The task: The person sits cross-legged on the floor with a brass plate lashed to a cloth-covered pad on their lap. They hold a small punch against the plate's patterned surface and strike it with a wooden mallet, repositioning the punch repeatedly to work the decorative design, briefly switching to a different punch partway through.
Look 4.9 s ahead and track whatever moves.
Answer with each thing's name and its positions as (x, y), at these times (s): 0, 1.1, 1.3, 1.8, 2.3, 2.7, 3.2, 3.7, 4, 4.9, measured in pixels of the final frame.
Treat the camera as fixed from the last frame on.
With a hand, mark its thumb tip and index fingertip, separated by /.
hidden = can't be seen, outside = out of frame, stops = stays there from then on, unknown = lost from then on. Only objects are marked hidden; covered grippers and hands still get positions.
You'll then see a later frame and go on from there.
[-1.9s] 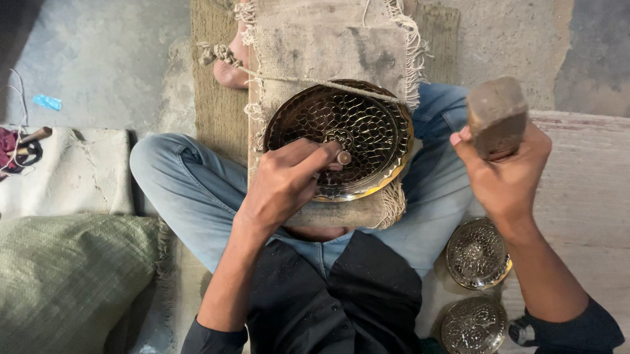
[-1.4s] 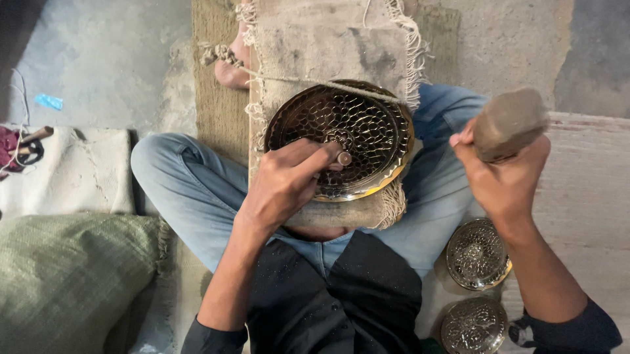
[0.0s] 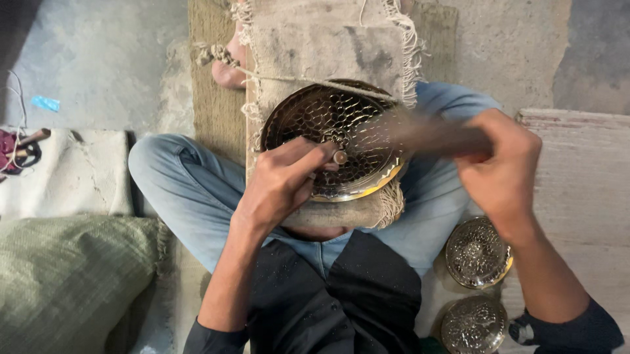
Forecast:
wooden mallet stick: (433, 136) (414, 150) (410, 151) (417, 149) (429, 146) (410, 157) (538, 220) (555, 215) (491, 179) (554, 130)
small metal punch: (338, 158) (328, 159) (326, 160) (329, 161) (337, 162) (331, 162) (332, 144) (342, 154) (352, 169) (355, 160)
left hand: (306, 179)/(330, 148) (306, 182)/(325, 158) (307, 182)/(328, 158) (305, 178)/(324, 161) (303, 179)/(332, 153) (301, 183)/(327, 163) (319, 159)/(339, 131) (337, 161)/(341, 144) (317, 178)/(346, 151) (320, 171)/(343, 146)
right hand: (462, 147)/(465, 137) (460, 150)/(461, 141) (460, 155)/(458, 143) (456, 138)/(457, 137) (476, 149)/(472, 140) (460, 163)/(459, 157) (478, 207)/(498, 193) (469, 206)/(492, 191) (473, 197)/(505, 169) (520, 141)/(526, 119)

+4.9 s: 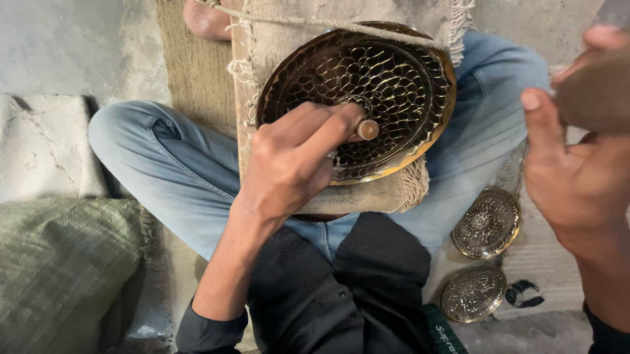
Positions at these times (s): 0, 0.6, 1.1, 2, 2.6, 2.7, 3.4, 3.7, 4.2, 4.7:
wooden mallet stick: (598, 93) (598, 87) (551, 64) (595, 57) (460, 105) (588, 62) (432, 106) (484, 98) (498, 90) (435, 114)
small metal punch: (364, 130) (364, 127) (353, 134) (339, 129) (333, 131) (339, 130) (328, 136) (339, 133) (340, 132) (328, 138)
left hand: (322, 142)/(351, 113) (318, 147)/(343, 120) (319, 149)/(340, 123) (320, 135)/(332, 121) (315, 154)/(328, 120) (316, 146)/(330, 123) (317, 154)/(326, 122) (314, 153)/(329, 125) (313, 150)/(329, 119) (316, 161)/(326, 126)
right hand: (552, 105)/(568, 80) (528, 103)/(549, 77) (538, 104)/(567, 67) (519, 87)/(529, 62) (545, 88)/(513, 59) (537, 90)/(508, 57) (512, 98)/(507, 71) (496, 93)/(519, 49) (522, 101)/(503, 73) (526, 108)/(510, 79)

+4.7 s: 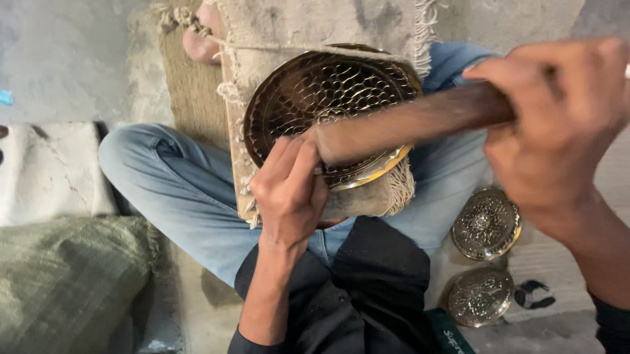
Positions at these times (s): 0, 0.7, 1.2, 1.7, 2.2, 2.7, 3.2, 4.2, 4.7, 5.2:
wooden mallet stick: (423, 119) (517, 102) (571, 159) (547, 139) (502, 134) (523, 112) (456, 123) (467, 105) (432, 106) (405, 118)
small metal punch: (322, 148) (335, 144) (285, 162) (359, 137) (364, 138) (360, 130) (354, 129) (307, 162) (293, 155) (293, 158)
left hand: (312, 170)/(318, 136) (310, 158)/(320, 134) (300, 155)/(304, 139) (324, 147)/(347, 120) (329, 139)/(350, 118) (315, 137)/(347, 113) (314, 136)/(340, 116) (299, 168)/(304, 147) (295, 162)/(289, 139) (296, 161)/(289, 138)
right hand: (511, 108)/(490, 81) (474, 96)/(489, 68) (503, 157)/(539, 136) (475, 172)/(496, 157) (489, 134)/(520, 111) (498, 140)/(545, 114) (499, 133)/(508, 107) (511, 119)/(548, 70) (524, 96)/(496, 34) (508, 101)/(468, 47)

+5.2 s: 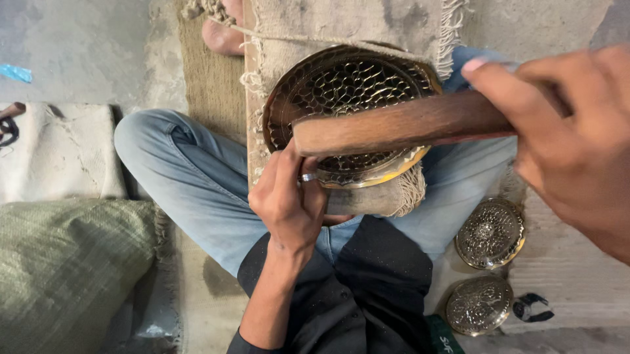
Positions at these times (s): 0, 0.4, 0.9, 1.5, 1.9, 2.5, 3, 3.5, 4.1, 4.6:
wooden mallet stick: (418, 122) (408, 127) (415, 122) (413, 119) (408, 117) (409, 120) (415, 131) (433, 106) (422, 125) (409, 132)
small metal punch: (303, 154) (303, 159) (311, 149) (315, 147) (315, 146) (315, 144) (310, 155) (316, 142) (315, 146) (314, 152)
left hand: (306, 158)/(302, 134) (307, 170)/(309, 151) (308, 173)/(309, 147) (304, 180)/(310, 147) (306, 161)/(315, 142) (309, 160)/(315, 141) (311, 161)/(320, 149) (305, 177)/(314, 143) (307, 168)/(314, 140) (306, 178)/(315, 146)
right hand: (523, 112)/(489, 55) (509, 128)/(479, 70) (514, 134)/(470, 81) (494, 137)/(470, 76) (491, 131)/(483, 77) (495, 143)/(492, 85) (509, 148)/(495, 96) (502, 138)/(483, 88) (507, 152)/(501, 94) (491, 153)/(491, 101)

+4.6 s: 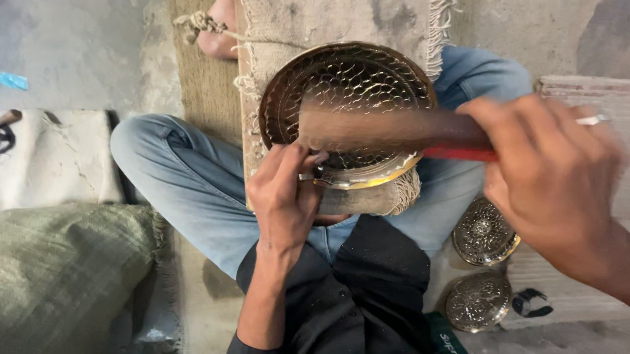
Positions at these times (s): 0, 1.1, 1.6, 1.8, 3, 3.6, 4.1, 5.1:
wooden mallet stick: (404, 131) (573, 78) (499, 9) (484, 40) (561, 8) (540, 28) (532, 82) (512, 177)
small metal punch: (310, 152) (125, 129) (237, 40) (238, 35) (243, 46) (243, 86) (201, 100) (300, 140)
knotted beige rope: (302, 46) (302, 46) (302, 46) (294, 49) (332, 51) (329, 99) (322, 97) (322, 97)
left hand: (302, 178)/(311, 147) (143, 115)/(118, 104) (237, 58)/(235, 25) (238, 57)/(233, 27) (247, 71)/(246, 44) (253, 108)/(249, 83) (234, 114)/(215, 95) (303, 156)/(302, 129)
right hand: (484, 149)/(483, 98) (472, 135)/(505, 119) (422, 89)/(449, 66) (420, 99)/(448, 72) (438, 74)/(471, 55) (425, 101)/(454, 79) (446, 127)/(474, 112) (450, 170)/(474, 163)

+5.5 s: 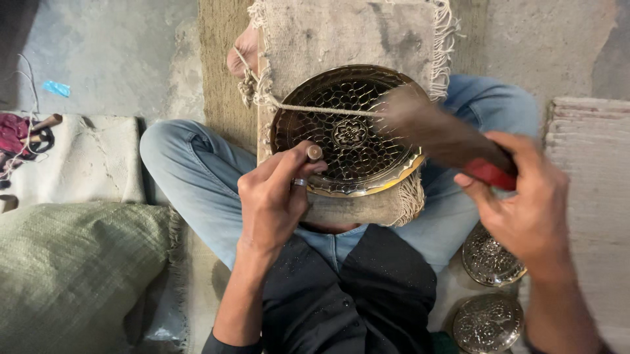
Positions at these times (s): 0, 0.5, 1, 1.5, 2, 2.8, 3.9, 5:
wooden mallet stick: (448, 138) (406, 145) (412, 133) (428, 115) (395, 141) (397, 149) (426, 119) (556, 101)
small metal punch: (314, 154) (307, 165) (309, 152) (309, 153) (306, 160) (305, 161) (307, 150) (258, 157)
left hand: (297, 173)/(311, 144) (298, 172)/(308, 141) (299, 167)/(309, 142) (300, 171)/(309, 144) (299, 169)/(305, 146) (293, 179)/(306, 147) (296, 164)/(303, 140) (286, 151)/(274, 129)
right hand: (458, 171)/(493, 135) (483, 145)/(472, 117) (476, 142)/(478, 103) (464, 136)/(466, 110) (458, 147)/(465, 110) (467, 166)/(458, 132) (470, 143)/(462, 110) (466, 175)/(500, 142)

